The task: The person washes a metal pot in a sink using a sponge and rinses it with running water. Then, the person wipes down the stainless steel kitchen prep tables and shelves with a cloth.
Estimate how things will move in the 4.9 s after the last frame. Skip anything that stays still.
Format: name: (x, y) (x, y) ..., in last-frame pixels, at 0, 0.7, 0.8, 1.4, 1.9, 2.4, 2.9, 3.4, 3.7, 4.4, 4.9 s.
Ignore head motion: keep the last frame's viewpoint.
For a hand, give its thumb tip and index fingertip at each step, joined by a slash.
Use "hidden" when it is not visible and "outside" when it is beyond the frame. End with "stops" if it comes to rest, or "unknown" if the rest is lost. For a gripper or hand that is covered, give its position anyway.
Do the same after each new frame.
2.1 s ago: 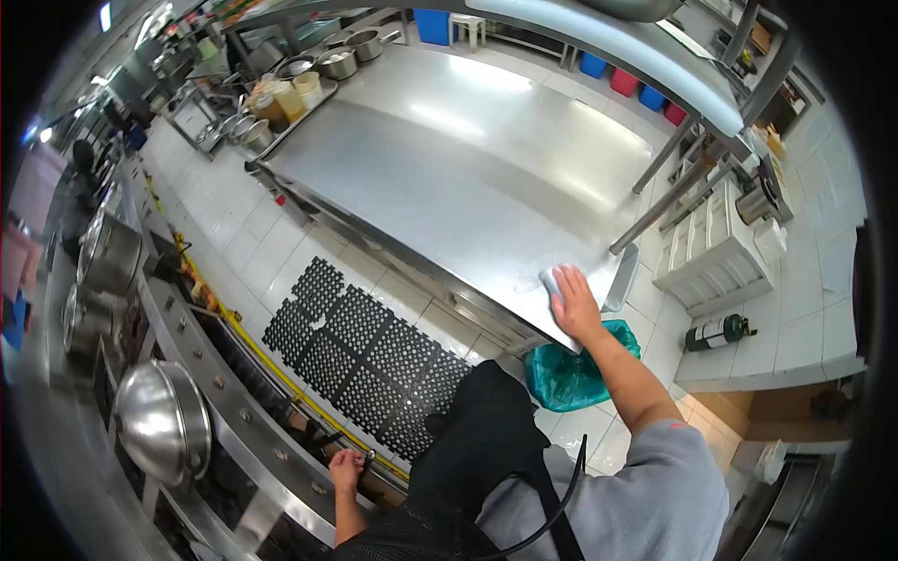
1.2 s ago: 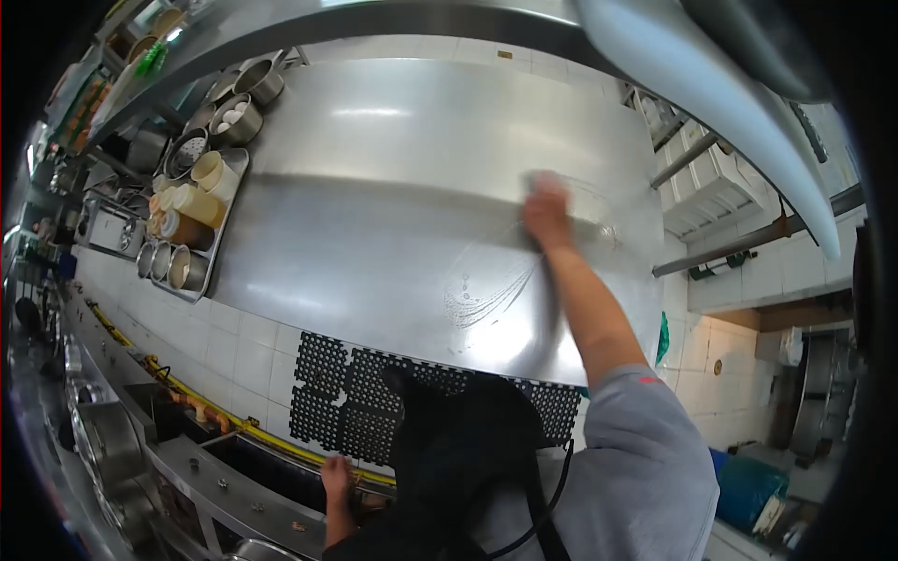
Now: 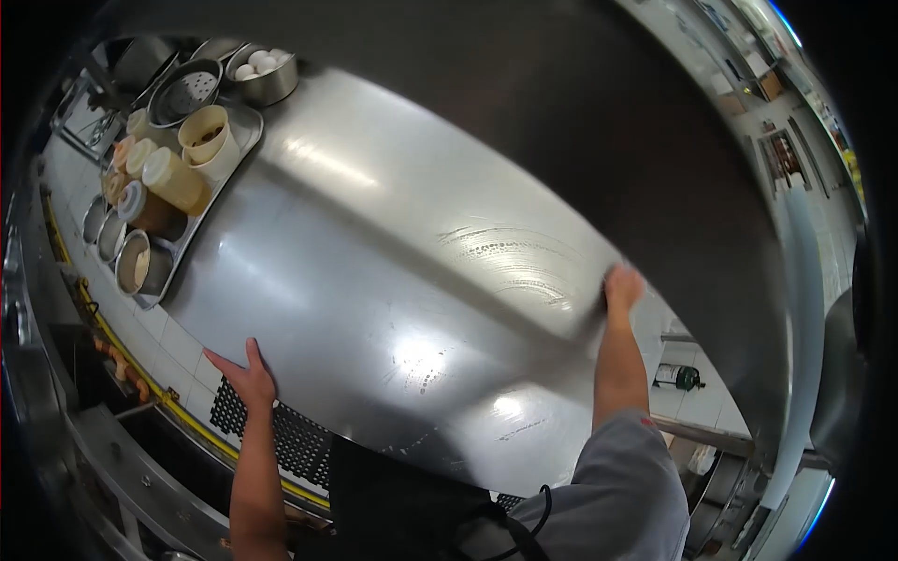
blue-green sponge: (619, 269) (605, 210) (561, 165) (632, 253) (555, 114) (376, 235) (315, 94) (553, 254) (296, 197) (592, 462) (195, 310)
left hand: (249, 337)/(206, 345) (240, 322)/(199, 321) (239, 321)/(197, 320) (234, 326)/(201, 325) (236, 323)/(201, 321) (238, 327)/(199, 321) (239, 325)/(197, 318) (244, 337)/(200, 323) (220, 423)/(205, 388) (232, 499)/(232, 500) (217, 492)/(220, 491)
right hand: (618, 260)/(627, 259) (589, 205)/(603, 197) (554, 171)/(564, 158) (618, 259)/(626, 251) (545, 122)/(553, 114) (390, 256)/(367, 226) (317, 100)/(319, 82) (542, 256)/(556, 244) (288, 212)/(294, 188) (583, 466)/(601, 459) (206, 327)/(198, 300)

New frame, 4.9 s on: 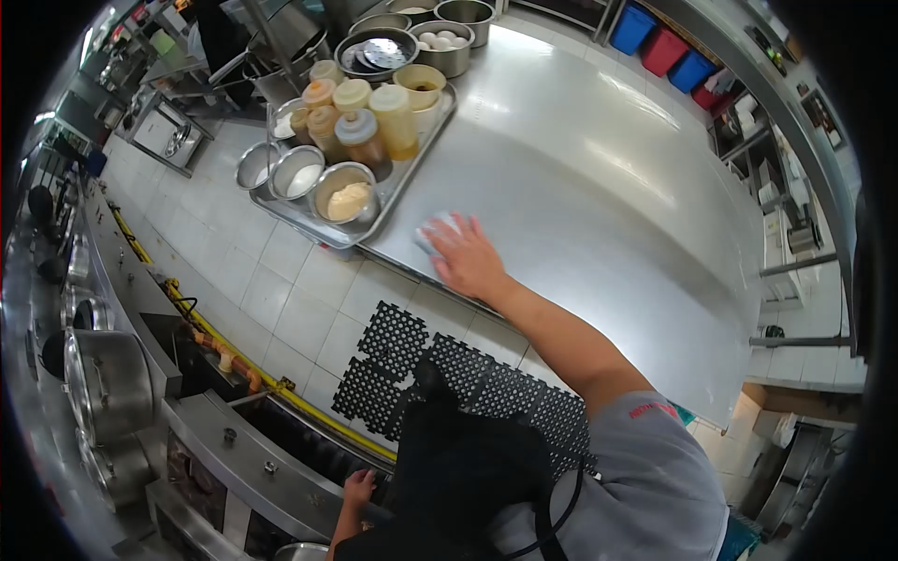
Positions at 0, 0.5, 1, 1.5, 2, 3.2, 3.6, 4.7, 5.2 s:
blue-green sponge: (432, 234) (428, 190) (468, 139) (675, 231) (590, 308) (705, 309) (711, 304) (724, 393) (598, 479)
left hand: (371, 466)/(371, 466) (352, 460)/(355, 463) (404, 419)/(403, 423) (347, 441)/(346, 448) (366, 419)/(366, 421) (395, 418)/(388, 419) (410, 402)/(405, 404) (460, 500)/(451, 496) (469, 471)/(467, 469)
right hand: (445, 251)/(439, 224) (438, 212)/(425, 187) (475, 153)/(467, 134) (665, 228)/(675, 226) (582, 331)/(585, 307) (694, 310)/(706, 295) (701, 315)/(710, 298) (719, 399)/(734, 388) (602, 487)/(596, 469)

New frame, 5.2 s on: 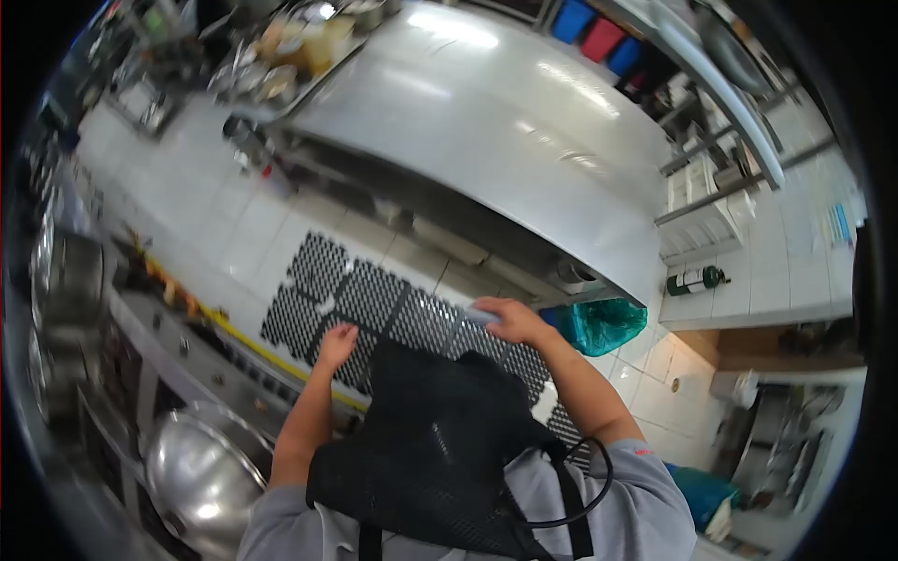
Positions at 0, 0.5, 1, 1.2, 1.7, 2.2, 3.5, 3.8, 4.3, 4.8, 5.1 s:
blue-green sponge: (481, 316) (573, 377) (554, 335) (541, 316) (551, 302) (564, 266) (568, 280) (562, 257) (552, 221) (540, 187) (454, 194)
round steel container: (570, 269) (570, 269) (570, 269) (570, 269) (570, 269) (517, 225) (456, 190) (458, 192) (447, 186) (430, 178) (429, 177)
left hand: (354, 327)/(355, 330) (413, 388)/(407, 387) (423, 353)/(418, 342) (434, 307)/(431, 294) (547, 272)/(563, 256) (505, 229)/(502, 219) (452, 191)/(425, 170) (453, 194)/(436, 173) (450, 193)/(431, 176) (442, 189)/(422, 175) (439, 188)/(420, 175)
right hand: (489, 326)/(477, 304) (572, 369)/(571, 365) (560, 325)/(553, 320) (553, 308)/(541, 303) (562, 304)/(553, 291) (564, 270)/(572, 259) (560, 277)/(575, 273) (534, 219)/(536, 221) (526, 184)/(528, 178) (531, 185)/(535, 183) (452, 203)/(451, 189)

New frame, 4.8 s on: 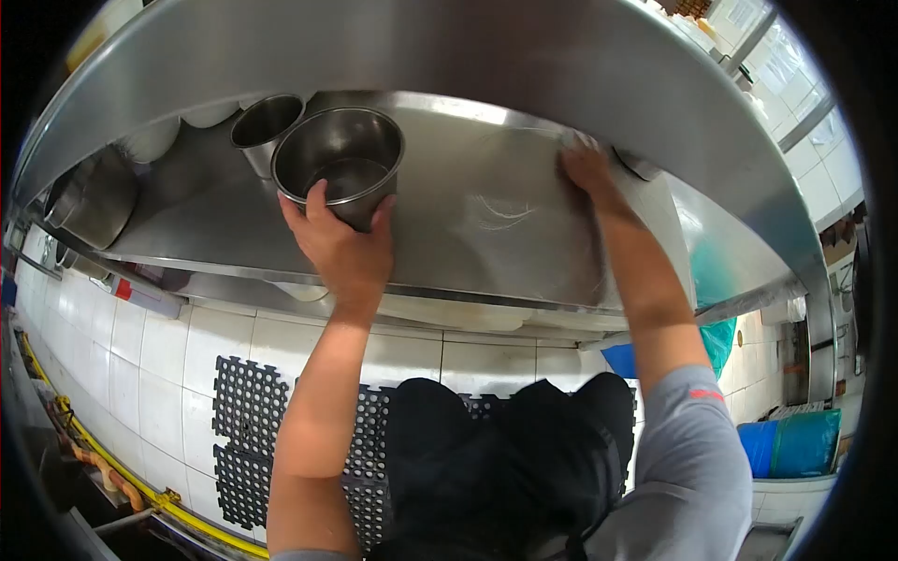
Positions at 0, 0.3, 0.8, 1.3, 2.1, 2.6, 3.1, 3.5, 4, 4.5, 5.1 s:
blue-green sponge: (575, 142) (424, 204) (575, 185) (596, 236) (598, 236) (593, 222) (554, 209) (518, 199) (507, 195) (502, 193) (495, 195)
round steel container: (340, 165) (332, 165) (360, 165) (434, 203) (432, 205) (104, 272) (154, 325) (183, 276) stops
small steel cup: (265, 132) (265, 132) (265, 132) (265, 132) (419, 189) (213, 280) (148, 321) (175, 272) stops
large steel pot of oil: (93, 199) (93, 199) (93, 199) (93, 199) (93, 199) (93, 199) (93, 199) (93, 199) (88, 202) (89, 226) (93, 232)
left hand: (389, 198)/(319, 175) (382, 199)/(312, 176) (401, 201)/(330, 178) (405, 221)/(374, 185) (415, 220)/(398, 167) (127, 259)/(102, 240) (170, 344)/(152, 332) (169, 279)/(139, 276) (76, 217)/(54, 216) (75, 245)/(50, 247) (33, 240)/(34, 248)
right hand: (559, 144)/(559, 140) (428, 227)/(413, 193) (564, 203)/(571, 200) (595, 254)/(592, 224) (598, 251)/(600, 220) (589, 234)/(595, 202) unknown

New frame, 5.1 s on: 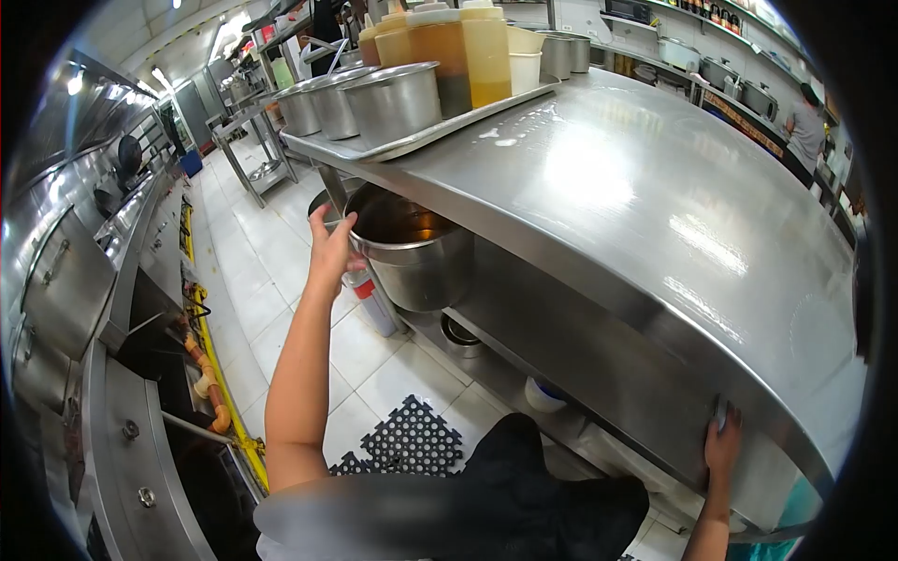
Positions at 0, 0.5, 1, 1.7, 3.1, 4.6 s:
blue-green sponge: (721, 414) (708, 449) (686, 496) hidden hidden (189, 286)
large steel pot of oil: (413, 250) (401, 263) (388, 407) (174, 291) (125, 176) hidden
left hand: (358, 212)/(341, 211) (364, 264)/(371, 272) (303, 432)/(311, 419) (114, 298)/(123, 294) (115, 176)/(117, 179) (223, 130)/(228, 133)
right hand: (715, 421)/(729, 402) (703, 431)/(713, 422) (689, 499)/(691, 466) (565, 505)/(585, 503) (259, 205)/(269, 212) (188, 277)/(196, 293)

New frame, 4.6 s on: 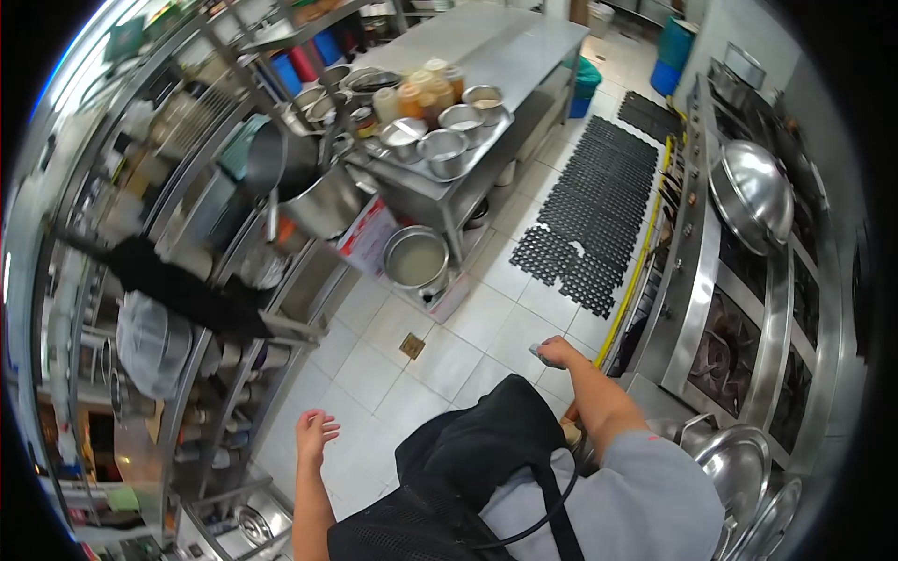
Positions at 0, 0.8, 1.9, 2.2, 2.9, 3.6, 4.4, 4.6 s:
blue-green sponge: (540, 352) (602, 184) (494, 149) (526, 98) (503, 123) (472, 158) (468, 185) (496, 113)
left hand: (320, 408)/(320, 407) (448, 217)/(433, 222) (426, 203)/(426, 210) (417, 214)/(417, 216) (416, 227)/(402, 228) (419, 211)/(418, 213) (432, 196)/(431, 200) (429, 200)/(428, 203)
right hand: (536, 348)/(540, 346) (605, 178)/(604, 181) (500, 148)/(494, 145) (520, 96)/(520, 93) (516, 109)/(515, 105) (484, 158)/(476, 156) (471, 180)/(463, 179) (488, 128)/(486, 123)

